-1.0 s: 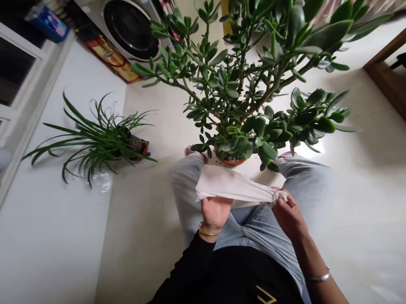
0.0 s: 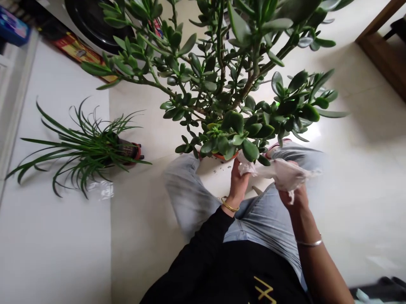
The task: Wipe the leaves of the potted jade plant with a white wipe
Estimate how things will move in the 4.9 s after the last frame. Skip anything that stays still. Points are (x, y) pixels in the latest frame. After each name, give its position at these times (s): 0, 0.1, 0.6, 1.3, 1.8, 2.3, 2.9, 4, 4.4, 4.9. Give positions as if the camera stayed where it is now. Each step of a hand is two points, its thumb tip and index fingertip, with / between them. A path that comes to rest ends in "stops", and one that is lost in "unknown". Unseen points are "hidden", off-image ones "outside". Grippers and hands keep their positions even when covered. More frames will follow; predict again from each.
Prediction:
white wipe: (276, 171) (272, 168) (263, 163) (261, 162) (261, 164) (261, 167) (258, 165) (258, 161) (257, 163) (258, 166)
left hand: (253, 169)/(246, 155) (256, 167)/(250, 154) (251, 168)/(254, 160) (251, 166)/(253, 158) (249, 165)/(250, 162) (249, 173)/(248, 166) (255, 168)/(256, 164) (257, 166)/(258, 160) (254, 164)/(255, 161) (253, 165)/(251, 164)
right hand: (281, 172)/(285, 165) (274, 164)/(279, 160) (262, 162)/(262, 161) (261, 161)/(262, 162) (261, 163)/(264, 167) (270, 162)/(269, 160) (259, 163)/(264, 160) (258, 155)/(260, 156) (259, 157)/(260, 158) (264, 160)/(265, 165)

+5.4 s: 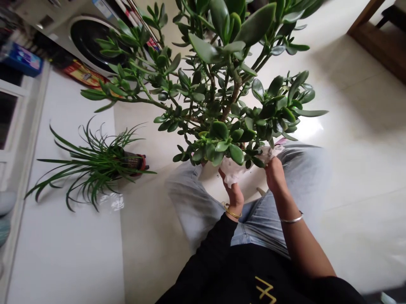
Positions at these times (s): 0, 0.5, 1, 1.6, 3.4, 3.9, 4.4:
white wipe: (251, 163) (253, 159) (251, 162) (253, 162) (260, 147) (262, 150) (258, 152)
left hand: (235, 171)/(230, 160) (247, 164)/(246, 153) (242, 161)/(241, 155) (246, 163)/(245, 157) (239, 152)/(237, 149) (241, 150)/(235, 146) (252, 152)/(246, 148)
right hand: (268, 149)/(262, 155) (253, 154)/(254, 150) (254, 155)/(256, 156) (256, 154)/(258, 154) (257, 148)/(260, 145) (259, 144)/(259, 151) (251, 150)/(256, 148)

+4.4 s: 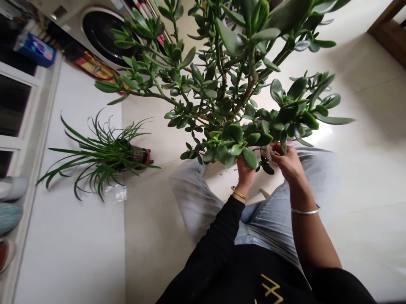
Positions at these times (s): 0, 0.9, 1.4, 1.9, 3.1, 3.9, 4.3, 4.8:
white wipe: (267, 154) (267, 156) (260, 182) (268, 176) (247, 163) (252, 165) (248, 166) (249, 158)
left hand: (261, 153)/(254, 148) (255, 155)/(251, 151) (243, 174)/(236, 167) (245, 181)/(241, 164) (246, 166)/(248, 162) (241, 165)/(241, 158) (250, 174)/(234, 152) (248, 157)/(238, 143)
right hand: (261, 151)/(265, 149) (273, 147)/(271, 150) unknown

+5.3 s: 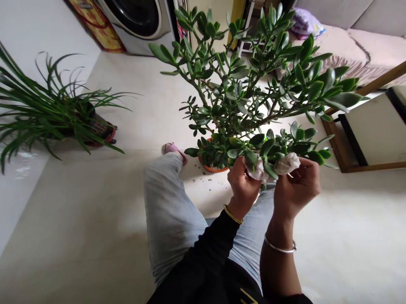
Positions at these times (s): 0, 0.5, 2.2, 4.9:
white wipe: (273, 167) (274, 171) (286, 198) (279, 194)
left hand: (258, 162)/(257, 161) (255, 173)/(253, 158) (269, 230)/(258, 186) (255, 195)/(253, 175)
right hand: (278, 160)/(289, 163) (276, 162)/(291, 164) (303, 196)/(289, 166) (298, 202)/(286, 176)

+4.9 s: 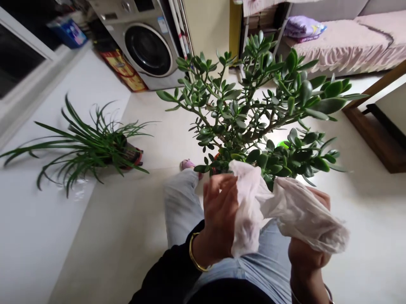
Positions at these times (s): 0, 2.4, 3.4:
white wipe: (279, 207) (303, 215) (277, 185)
left hand: (253, 208)/(251, 188) (259, 162)/(272, 163) (264, 164)/(265, 173)
right hand: (303, 215)/(288, 187) (312, 209)/(329, 207) (298, 196)/(281, 174)

